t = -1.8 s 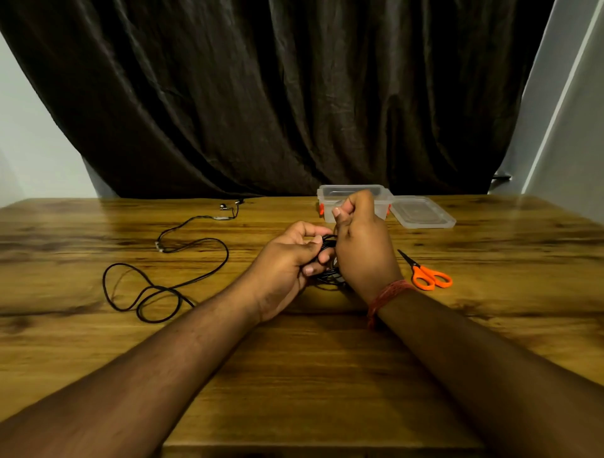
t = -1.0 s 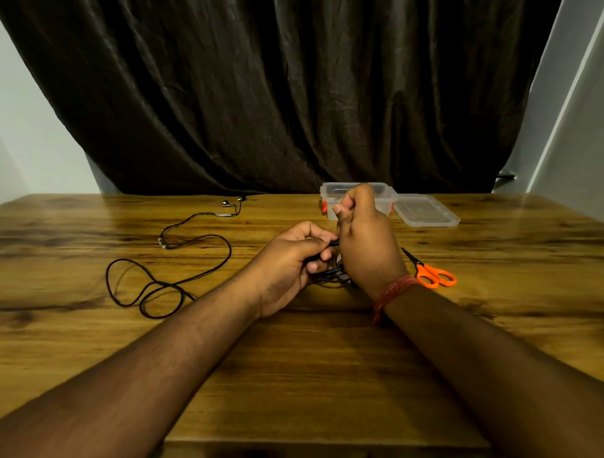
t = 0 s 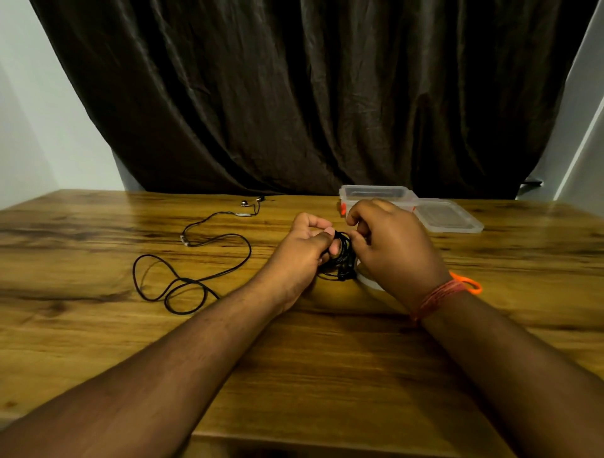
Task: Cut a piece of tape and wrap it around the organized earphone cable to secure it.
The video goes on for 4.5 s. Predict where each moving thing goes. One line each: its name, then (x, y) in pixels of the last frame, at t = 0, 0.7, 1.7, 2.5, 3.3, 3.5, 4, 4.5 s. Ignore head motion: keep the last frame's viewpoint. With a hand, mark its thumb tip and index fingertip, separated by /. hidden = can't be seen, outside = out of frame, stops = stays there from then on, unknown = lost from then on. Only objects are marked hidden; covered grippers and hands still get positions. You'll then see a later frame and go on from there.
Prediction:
coiled black earphones: (340, 257) (338, 259) (331, 258) (332, 251) (343, 243) (343, 241) (339, 238) (343, 245)
left hand: (330, 229)/(335, 227) (331, 228)/(338, 232) (325, 228)/(334, 230) (323, 223)/(323, 221) (336, 222)/(341, 224) (339, 219)/(341, 227) (342, 233)/(337, 227) (338, 231)/(336, 228)
right hand: (351, 231)/(349, 223) (349, 237)/(339, 226) (336, 253)/(334, 241) (334, 249)/(330, 224) (351, 230)/(347, 217) (352, 228)/(349, 216) (351, 230)/(347, 218) (357, 217)/(344, 212)

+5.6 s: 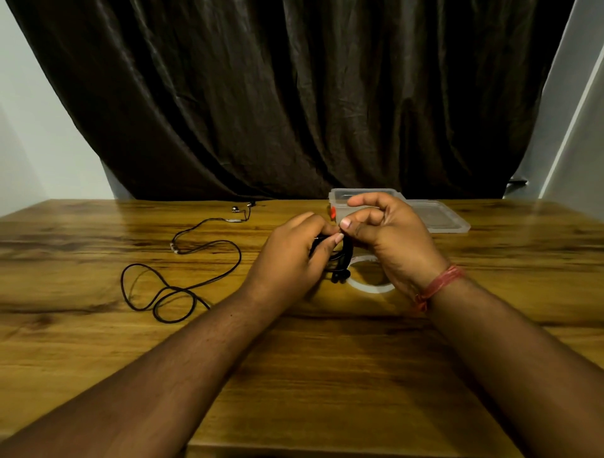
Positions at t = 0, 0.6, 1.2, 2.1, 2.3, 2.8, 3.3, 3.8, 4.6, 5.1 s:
coiled black earphones: (338, 257) (336, 260) (333, 266) (325, 264) (320, 266) (321, 263) (333, 243) (336, 247) (332, 255) (331, 246)
left hand: (336, 235)/(335, 234) (331, 237)/(334, 232) (330, 240)/(330, 242) (321, 233)/(328, 242) (314, 242)/(322, 243) (315, 238)/(319, 240) (314, 230)/(318, 222) (327, 234)/(331, 239) (320, 234)/(326, 230) (312, 229)/(318, 227)
right hand: (341, 221)/(348, 201) (336, 229)/(336, 205) (334, 229)/(339, 208) (331, 243)/(320, 220) (319, 251)/(310, 237) (326, 242)/(314, 223) (332, 228)/(335, 219) (332, 232)/(331, 219) (332, 236)/(328, 224) (335, 233)/(335, 219)

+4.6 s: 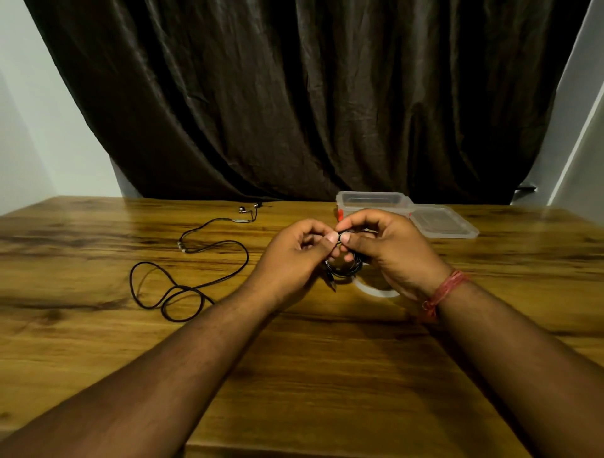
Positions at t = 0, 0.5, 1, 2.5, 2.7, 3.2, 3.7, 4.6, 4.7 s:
coiled black earphones: (343, 258) (342, 248) (337, 256) (333, 255) (334, 256) (338, 254) (339, 250) (324, 245) (322, 242)
left hand: (330, 236)/(336, 233) (323, 231)/(329, 229) (329, 234)/(334, 233) (323, 233)/(337, 232) (326, 236)/(341, 235) (330, 239)/(343, 234) (330, 234)/(345, 230) (303, 205)/(327, 238) (309, 209)/(329, 241)
right hand: (343, 239)/(339, 227) (345, 236)/(347, 221) (341, 241)/(340, 230) (342, 233)/(341, 220) (342, 234)/(341, 221) (344, 231)/(345, 218) (344, 230)/(344, 217) (356, 234)/(358, 234) (361, 267)/(372, 263)

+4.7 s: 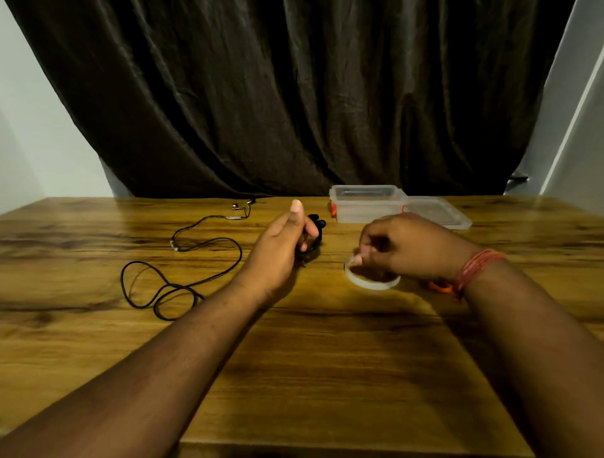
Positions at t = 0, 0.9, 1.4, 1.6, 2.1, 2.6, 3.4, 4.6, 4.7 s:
coiled black earphones: (313, 236) (318, 224) (314, 226) (322, 227) (329, 231) (331, 226) stops
roll of clear tape: (372, 271) (342, 251) (349, 244) (342, 251) (339, 251) (349, 240) (353, 233) (337, 251) (337, 251)
left hand: (300, 203)/(320, 235) (338, 260)/(331, 242) (328, 247)/(330, 238) (341, 252)/(337, 254) (332, 250)/(332, 260) (324, 239)/(337, 249) stops
right hand: (354, 260)/(364, 256) (349, 265)/(340, 263) (369, 250)/(360, 250) (352, 256)/(347, 256) (346, 248)/(337, 252) (376, 228)/(362, 230) (384, 217)/(372, 218) (351, 238)/(347, 251) (353, 237)/(349, 250)

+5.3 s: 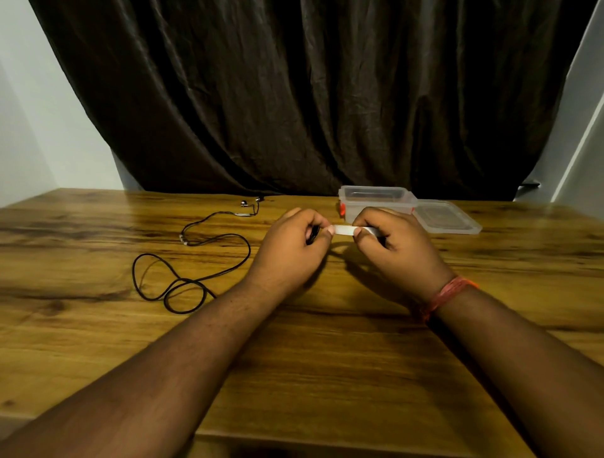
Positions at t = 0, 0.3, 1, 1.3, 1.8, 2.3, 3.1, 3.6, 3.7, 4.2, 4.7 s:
orange-handled scissors: (471, 282) (471, 282) (471, 282) (471, 282) (471, 282) (471, 282) (471, 282) (438, 280) (432, 278) (415, 218) (349, 237)
left hand: (331, 226)/(331, 228) (330, 228)/(331, 231) (331, 228)/(332, 232) (321, 222)/(325, 228) (307, 216)/(317, 220) (297, 209)/(304, 214) (296, 219)/(300, 223) stops
right hand: (356, 229)/(356, 238) (356, 228)/(356, 236) (357, 228)/(356, 239) (371, 221)/(366, 233) (370, 206)/(372, 242) (381, 206)/(368, 239) (430, 247)/(456, 249) (443, 283)/(443, 274) (432, 278)/(436, 269) (402, 238)/(400, 225) (345, 259)/(337, 245)

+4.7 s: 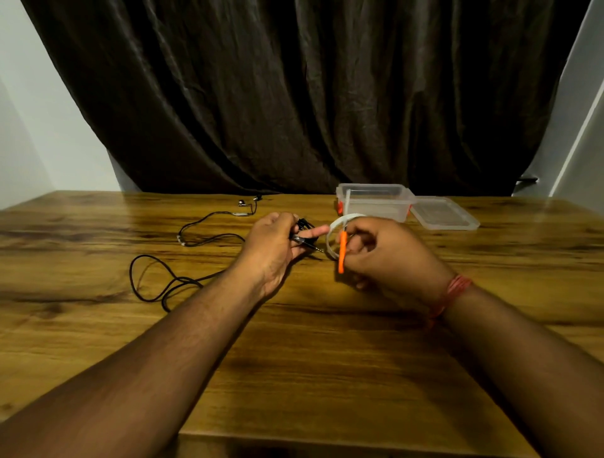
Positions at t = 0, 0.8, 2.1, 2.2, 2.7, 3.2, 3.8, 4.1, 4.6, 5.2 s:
coiled black earphones: (303, 233) (308, 228) (298, 229) (297, 229) (309, 224) (325, 227) (307, 227) (303, 224) (306, 227) (301, 227)
roll of clear tape: (350, 237) (354, 234) (336, 238) (335, 236) (338, 242) (365, 252) (348, 219) (345, 226) stops
orange-handled scissors: (343, 236) (304, 252) (380, 260) (380, 258) (371, 207) (356, 216) (369, 199) (365, 208) (368, 209) (326, 255)
left hand: (294, 219)/(297, 221) (296, 221)/(299, 223) (284, 213)/(294, 215) (284, 212)/(294, 214) (296, 208)/(307, 213) (312, 210)/(319, 217) (295, 208)/(305, 212) (291, 206)/(301, 211) (294, 210)/(304, 214) (290, 216)/(293, 218)
right hand: (343, 258)/(334, 244) (310, 277)/(297, 260) (391, 267)/(376, 250) (392, 271)/(378, 253) (358, 227)/(361, 209) (347, 241)/(347, 217) (370, 208)/(370, 182) (366, 218)/(365, 194) (371, 222)/(368, 198) (327, 256)/(310, 279)

